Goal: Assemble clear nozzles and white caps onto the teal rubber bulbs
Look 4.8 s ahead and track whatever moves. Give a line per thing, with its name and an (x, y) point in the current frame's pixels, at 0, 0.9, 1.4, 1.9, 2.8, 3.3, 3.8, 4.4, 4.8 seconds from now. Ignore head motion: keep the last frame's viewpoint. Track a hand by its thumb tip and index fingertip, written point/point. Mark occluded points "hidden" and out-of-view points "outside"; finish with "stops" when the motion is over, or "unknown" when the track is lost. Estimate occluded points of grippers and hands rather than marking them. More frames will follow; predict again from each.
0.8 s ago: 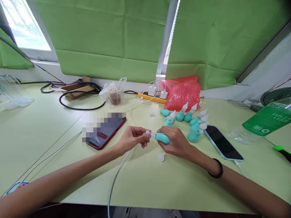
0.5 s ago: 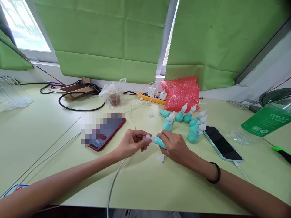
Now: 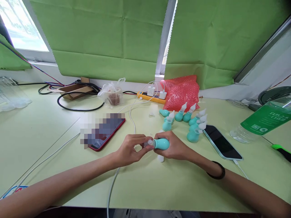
teal rubber bulb: (162, 144) (176, 139) (168, 147) (173, 148) (170, 153) (172, 150) (147, 110) (146, 115) (146, 115)
clear plastic nozzle: (151, 143) (164, 137) (157, 141) (161, 143) (159, 144) (160, 144) (148, 103) (147, 109) (147, 109)
white pointed cap: (152, 115) (151, 129) (150, 136) (153, 140) (153, 141) (154, 141) (148, 98) (149, 105) (149, 105)
left hand: (153, 148)/(156, 144) (154, 116)/(156, 117) (153, 137)/(155, 133) (154, 142)/(156, 139) (155, 142)/(157, 142) (157, 143)/(160, 143) (151, 103)/(150, 103) (160, 131)/(163, 121) (147, 141)/(154, 140)
right hand: (156, 150)/(156, 149) (165, 144)/(165, 144) (159, 146)/(159, 147) (162, 149)/(165, 154) (161, 152)/(160, 150) (161, 151)/(161, 151) (172, 132)/(170, 129) (178, 134)/(172, 135) (184, 139)/(170, 136)

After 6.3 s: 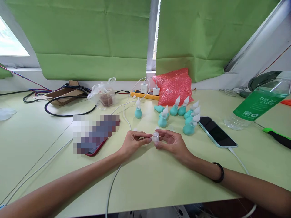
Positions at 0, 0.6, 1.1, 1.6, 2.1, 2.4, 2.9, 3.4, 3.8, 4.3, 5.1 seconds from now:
teal rubber bulb: (159, 109) (159, 109) (159, 109) (159, 109) (159, 109) (159, 109) (159, 109) (157, 107) (164, 88) (167, 143) (168, 146)
clear plastic nozzle: (156, 139) (156, 138) (156, 138) (156, 141) (156, 142) (155, 143) (152, 140) (150, 138) (146, 136) (151, 139) (153, 144)
white round connector cap: (152, 139) (152, 138) (152, 140) (153, 142) (154, 146) (155, 147) (153, 142) (151, 138) (150, 134) (155, 140) (158, 145)
left hand: (153, 139)/(154, 138) (152, 138)/(154, 138) (155, 141)/(154, 141) (155, 141)/(152, 136) (154, 138)/(152, 136) (156, 142)/(151, 136) (157, 141)/(154, 135) (150, 132)/(149, 136) (152, 135)/(151, 132) (154, 140)/(154, 141) (159, 148)/(157, 150)
right hand: (156, 145)/(154, 131) (156, 143)/(154, 131) (155, 149)/(155, 134) (154, 151)/(154, 135) (154, 152)/(157, 138) (154, 154)/(156, 139) (160, 147)/(159, 131) (158, 109)/(156, 104) (164, 95)/(160, 87) (161, 146)/(162, 140) (162, 149)/(161, 145)

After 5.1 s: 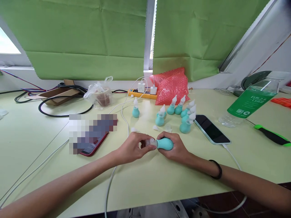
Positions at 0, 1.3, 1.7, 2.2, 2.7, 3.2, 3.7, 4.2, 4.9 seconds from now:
teal rubber bulb: (165, 144) (164, 154) (171, 157) (169, 150) (166, 152) (167, 143) (169, 142) (170, 144) (172, 154)
clear plastic nozzle: (151, 143) (152, 153) (158, 156) (156, 146) (152, 149) (157, 136) (158, 133) (159, 132) (160, 141)
white round connector cap: (155, 144) (157, 153) (164, 156) (162, 147) (158, 150) (159, 138) (161, 135) (163, 134) (163, 142)
white pointed cap: (133, 130) (133, 130) (133, 130) (133, 130) (133, 130) (142, 127) (153, 126) (156, 128) (155, 134)
clear plastic nozzle: (168, 129) (168, 129) (160, 126) (152, 124) (145, 122) (144, 121) (143, 121) stops
left hand: (156, 146)/(155, 148) (150, 132)/(150, 129) (172, 133)/(172, 134) (152, 137)/(159, 135) (142, 122)/(147, 116) (141, 131)/(145, 129) (155, 129)/(158, 130) (159, 129)/(159, 130) (157, 140)/(160, 143)
right hand: (160, 148)/(158, 143) (158, 159)/(155, 154) (165, 161)/(161, 155) (161, 153)/(160, 149) (158, 156)/(158, 153) (159, 142)/(157, 140) (160, 142)/(157, 136) (161, 139)/(158, 139) (164, 146)/(162, 152)

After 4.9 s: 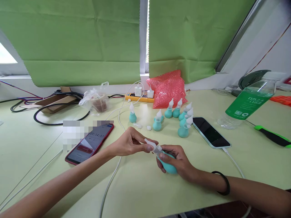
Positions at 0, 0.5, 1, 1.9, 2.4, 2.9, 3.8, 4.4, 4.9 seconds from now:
teal rubber bulb: (169, 163) (163, 158) (120, 121) stops
clear plastic nozzle: (156, 150) (154, 145) (120, 113) (123, 112) stops
white pointed cap: (150, 144) (148, 138) (119, 108) (122, 108) stops
clear plastic nozzle: (138, 126) (138, 126) (138, 126) (138, 126) (138, 128) (142, 140) (162, 141) (162, 144) (162, 144)
left hand: (152, 150)/(155, 152) (149, 141)/(154, 138) (122, 109)/(123, 108) (124, 111)/(122, 103) (134, 128)/(140, 125) (140, 136)/(141, 135) (152, 123)/(155, 123) (155, 123)/(155, 124) outside/(194, 217)
right hand: (159, 155)/(158, 162) (159, 148)/(151, 148) (159, 136)/(155, 135) (158, 134)/(158, 120) (159, 135)/(158, 124) (162, 133)/(159, 123) (160, 144)/(159, 138) (161, 147)/(159, 142) (160, 147)/(158, 143)

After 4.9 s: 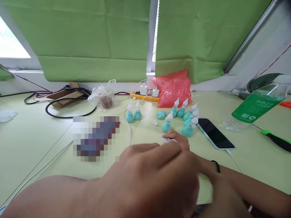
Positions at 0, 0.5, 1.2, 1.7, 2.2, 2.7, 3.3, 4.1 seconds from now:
left hand: (175, 203)/(203, 198) (173, 147)/(185, 150) (159, 139)/(160, 135) (160, 139)/(163, 136) (159, 138)/(164, 138) (159, 142)/(164, 136) (163, 138)/(164, 138) (159, 141)/(162, 139)
right hand: (165, 144)/(164, 139) (164, 142)/(163, 138) (161, 142)/(159, 137) (161, 143)/(160, 137) (161, 141)/(160, 137) (162, 139)/(160, 134) (161, 144)/(160, 136) (160, 145)/(160, 137)

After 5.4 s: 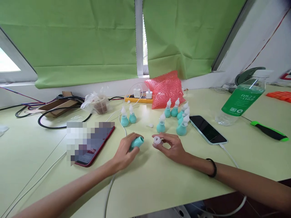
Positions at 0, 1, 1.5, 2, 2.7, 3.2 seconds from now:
teal rubber bulb: (136, 143) (137, 155) (139, 158) (130, 148) (126, 151) (127, 155)
clear plastic nozzle: (157, 140) (151, 154) (151, 155) (143, 145) (139, 143) (140, 147)
white round connector cap: (156, 140) (147, 155) (148, 155) (139, 145) (136, 145) (137, 149)
white pointed cap: (150, 125) (150, 125) (150, 125) (148, 130) (145, 139) (146, 143)
left hand: (138, 146)/(143, 141) (148, 160)/(146, 152) (147, 160)/(147, 151) (140, 147)/(140, 143) (138, 149)/(137, 145) (140, 154)/(139, 148)
right hand: (154, 145)/(151, 139) (154, 159)/(148, 155) (150, 156)/(146, 154) (148, 126)/(144, 121) (147, 144)/(151, 139) (146, 148)/(153, 143)

